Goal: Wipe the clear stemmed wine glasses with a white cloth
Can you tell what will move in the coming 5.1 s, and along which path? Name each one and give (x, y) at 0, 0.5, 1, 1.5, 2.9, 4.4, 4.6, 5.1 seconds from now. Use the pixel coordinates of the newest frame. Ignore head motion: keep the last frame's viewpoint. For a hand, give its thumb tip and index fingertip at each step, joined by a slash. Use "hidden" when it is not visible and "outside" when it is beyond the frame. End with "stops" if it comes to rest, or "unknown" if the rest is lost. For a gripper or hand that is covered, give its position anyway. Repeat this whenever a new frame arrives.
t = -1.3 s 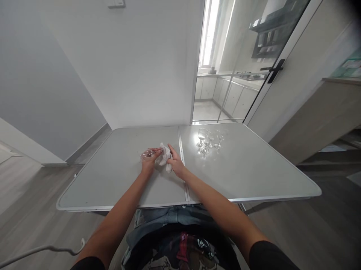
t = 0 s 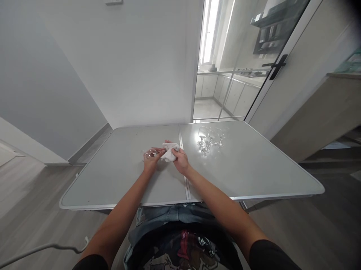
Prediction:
white cloth: (170, 152) (172, 147) (170, 153) (171, 154) (164, 156) (170, 153) (170, 153) (169, 162)
clear stemmed wine glass: (152, 154) (153, 154) (154, 153) (154, 153) (150, 152) (167, 145) (165, 147) (161, 152)
right hand: (171, 149)/(168, 145) (173, 146)/(171, 142) (168, 152)/(168, 153) (172, 150)/(171, 150) (164, 159)/(162, 150) (166, 154)/(165, 152) (164, 156)/(164, 155) (166, 163)/(164, 162)

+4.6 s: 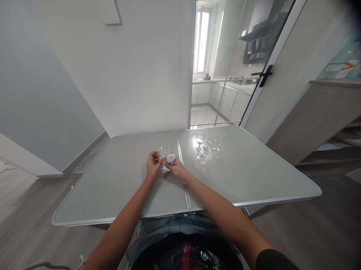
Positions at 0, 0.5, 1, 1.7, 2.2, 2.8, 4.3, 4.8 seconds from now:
white cloth: (169, 160) (168, 170) (168, 166) (168, 162) (172, 161) (220, 152) (168, 164) (169, 159)
clear stemmed wine glass: (164, 154) (159, 160) (157, 161) (153, 155) (164, 157) (218, 146) (210, 150) (210, 150)
left hand: (164, 159)/(159, 153) (159, 162)/(162, 152) (158, 163)/(161, 153) (158, 157)/(150, 149) (164, 165)/(161, 152) (173, 170)/(165, 177) (164, 158)/(165, 163) (164, 162)/(171, 161)
right hand: (163, 163)/(163, 162) (165, 170)/(163, 169) unknown

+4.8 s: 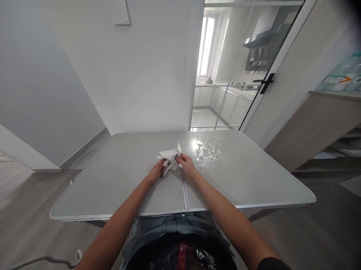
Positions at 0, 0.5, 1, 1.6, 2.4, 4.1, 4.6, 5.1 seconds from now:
white cloth: (169, 159) (173, 169) (168, 166) (177, 167) (169, 165) (156, 166) (178, 171) (222, 164)
clear stemmed wine glass: (209, 153) (209, 153) (209, 153) (209, 153) (209, 153) (149, 149) (146, 150) (146, 150)
clear stemmed wine glass: (201, 155) (201, 155) (201, 155) (201, 155) (201, 155) (134, 148) stops
left hand: (164, 162)/(171, 161) (158, 157)/(167, 158) (160, 156)/(160, 154) (168, 162)/(171, 164) (167, 158)/(162, 149) (138, 152)/(136, 152) unknown
right hand: (176, 158)/(178, 161) (178, 161)/(176, 157) (178, 158)/(176, 158) (182, 157)/(181, 151) (177, 167)/(180, 165) (146, 154)/(147, 155) (169, 159)/(170, 157) (216, 151)/(219, 148)

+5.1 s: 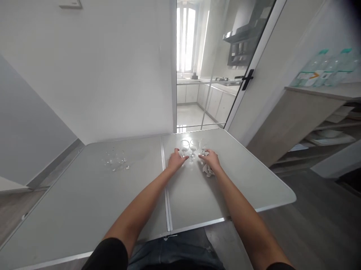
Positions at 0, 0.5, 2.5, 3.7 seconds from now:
white cloth: (207, 170) (203, 172) hidden (142, 201)
clear stemmed wine glass: (184, 148) (155, 159) (98, 179) (98, 179)
clear stemmed wine glass: (205, 149) (209, 149) (118, 175) (118, 175)
clear stemmed wine glass: (193, 148) (193, 148) hidden (102, 190)
left hand: (187, 157)/(180, 151) (160, 165)/(159, 163) (108, 198)/(104, 210) (81, 205)/(78, 220)

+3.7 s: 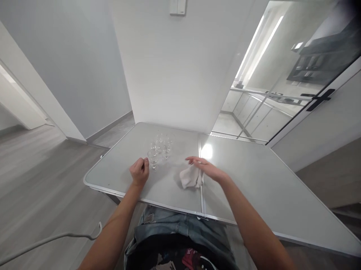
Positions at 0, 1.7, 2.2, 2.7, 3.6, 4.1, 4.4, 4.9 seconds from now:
white cloth: (190, 176) (230, 156) (235, 155) (226, 158) (205, 163) (211, 160) (207, 162) (205, 165)
clear stemmed wine glass: (153, 157) (153, 157) (154, 155) (192, 151) (198, 163) (201, 160) (199, 162) (198, 163)
left hand: (147, 160)/(144, 170) (152, 159)/(147, 156) (159, 163)/(155, 162) (194, 157)/(192, 152) (196, 168)/(197, 160) (199, 167)/(196, 165) (198, 166)/(197, 158) (197, 167)/(197, 158)
right hand: (194, 163)/(188, 163) (237, 155)/(236, 158) (240, 158)/(243, 160) unknown

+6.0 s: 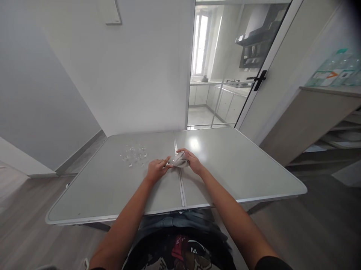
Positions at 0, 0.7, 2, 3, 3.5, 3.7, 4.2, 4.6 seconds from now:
white cloth: (180, 160) (180, 159) (178, 159) (179, 165) (177, 150) (179, 149) (180, 163) (179, 155)
clear stemmed wine glass: (177, 160) (177, 159) (177, 159) (177, 165) (174, 155) (171, 154) (177, 161) (175, 154)
left hand: (170, 165)/(169, 157) (172, 165)/(169, 157) (173, 165)/(172, 157) (176, 171)/(172, 175) (171, 159)/(170, 165) (171, 162)/(168, 168) (175, 167)/(174, 168) (172, 160)/(170, 167)
right hand: (185, 152)/(178, 152) (185, 154)/(182, 150) (184, 155)/(185, 156) (184, 156)/(179, 158) (181, 155)/(177, 147) (173, 165)/(165, 158) (184, 150)/(178, 151) (179, 158)/(176, 146)

